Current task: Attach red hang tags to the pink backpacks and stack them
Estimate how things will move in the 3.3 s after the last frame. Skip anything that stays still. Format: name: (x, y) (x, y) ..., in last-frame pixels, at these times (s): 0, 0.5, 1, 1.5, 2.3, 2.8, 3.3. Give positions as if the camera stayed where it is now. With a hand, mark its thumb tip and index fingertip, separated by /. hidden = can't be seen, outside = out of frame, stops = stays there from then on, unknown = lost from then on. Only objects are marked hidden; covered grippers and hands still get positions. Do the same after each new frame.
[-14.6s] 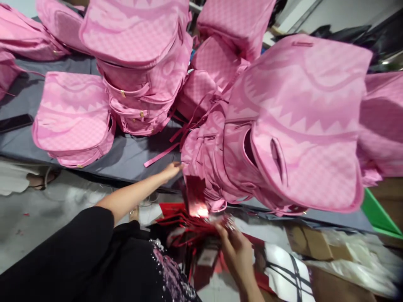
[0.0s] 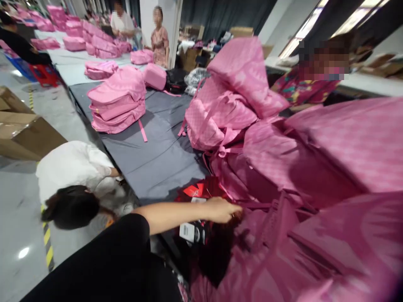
bunch of red hang tags: (203, 214) (184, 177) (186, 186) stops
left hand: (236, 219)/(248, 212) (204, 181)/(207, 176) (189, 186)/(189, 186) (194, 193)/(193, 191) (186, 193)/(186, 195) (161, 197)/(157, 200) (157, 246)/(164, 249)

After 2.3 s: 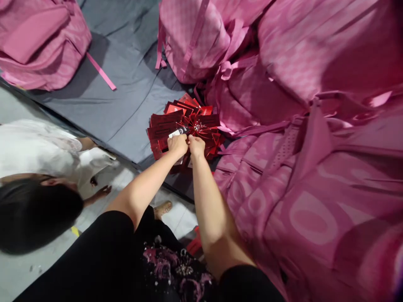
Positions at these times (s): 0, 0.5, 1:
left hand: (186, 141)/(187, 143) (160, 155)/(156, 160) (174, 203)/(181, 202)

